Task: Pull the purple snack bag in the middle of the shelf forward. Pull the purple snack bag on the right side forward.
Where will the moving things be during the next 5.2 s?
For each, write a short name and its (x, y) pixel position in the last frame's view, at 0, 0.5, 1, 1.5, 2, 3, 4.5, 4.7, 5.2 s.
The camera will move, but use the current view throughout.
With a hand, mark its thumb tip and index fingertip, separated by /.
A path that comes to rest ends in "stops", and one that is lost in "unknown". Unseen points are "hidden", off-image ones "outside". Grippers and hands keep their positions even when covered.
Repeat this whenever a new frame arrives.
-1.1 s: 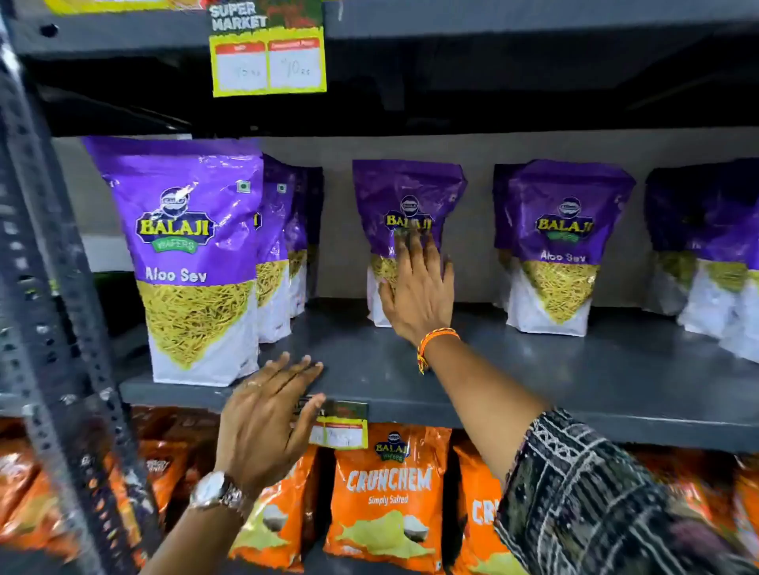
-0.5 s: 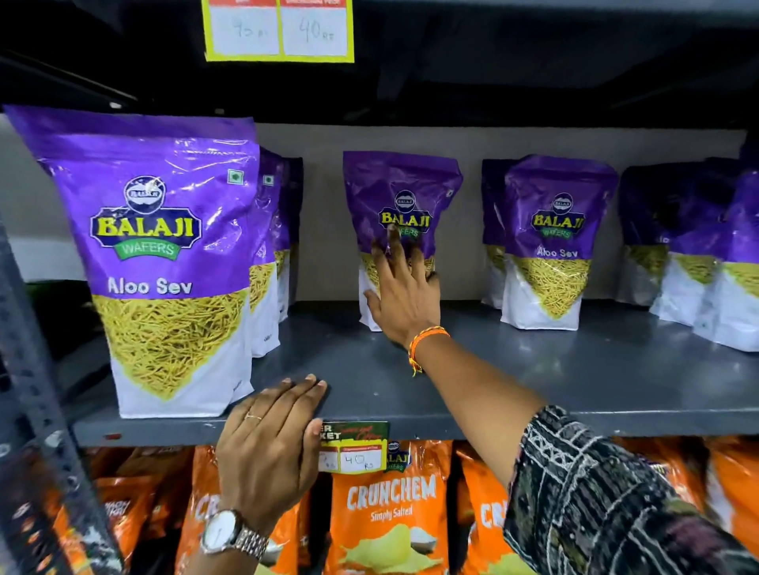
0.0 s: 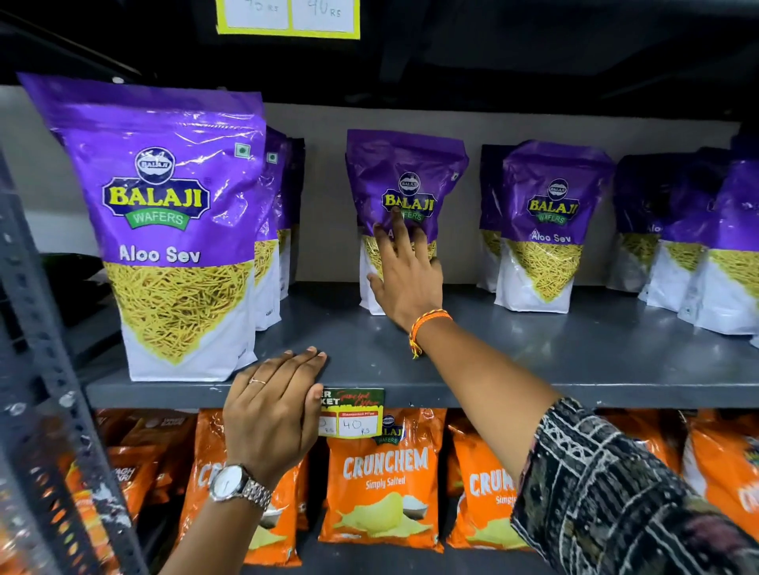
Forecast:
purple Balaji Aloo Sev snack bag: (404, 219) (412, 225) (420, 232) (423, 235) (423, 236) stops
purple Balaji Aloo Sev snack bag: (548, 226) (548, 226) (548, 226) (548, 226) (548, 226) (548, 226) (581, 232) (597, 236) (628, 245)
left hand: (312, 377)/(314, 354) (303, 380)/(311, 355) (302, 378)/(311, 356) (303, 379)/(310, 356) (303, 379)/(309, 357) (382, 404)/(375, 356) (550, 381)/(523, 360) stops
right hand: (372, 276)/(383, 228) (378, 290)/(388, 234) (381, 305)/(394, 241) (380, 317)/(394, 246) (381, 323)/(396, 250) (554, 268)/(573, 214) (549, 291)/(582, 229) (564, 296)/(598, 233) (604, 315)/(630, 254)

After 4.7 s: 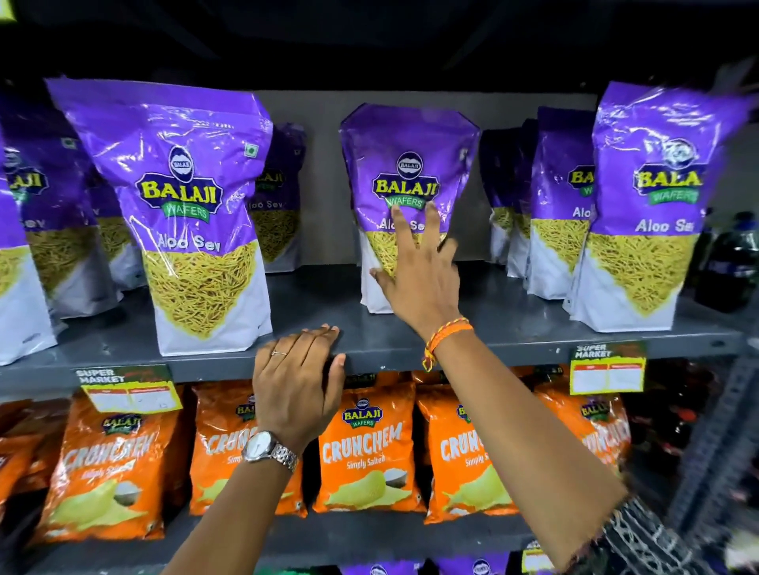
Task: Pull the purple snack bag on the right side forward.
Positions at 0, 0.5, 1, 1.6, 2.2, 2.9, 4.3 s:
purple Balaji Aloo Sev snack bag: (407, 210) (412, 217) (417, 219) stops
right hand: (376, 270)/(399, 207) (387, 285)/(404, 226) (391, 288)/(409, 229) (390, 292)/(410, 234) (389, 295)/(411, 234) stops

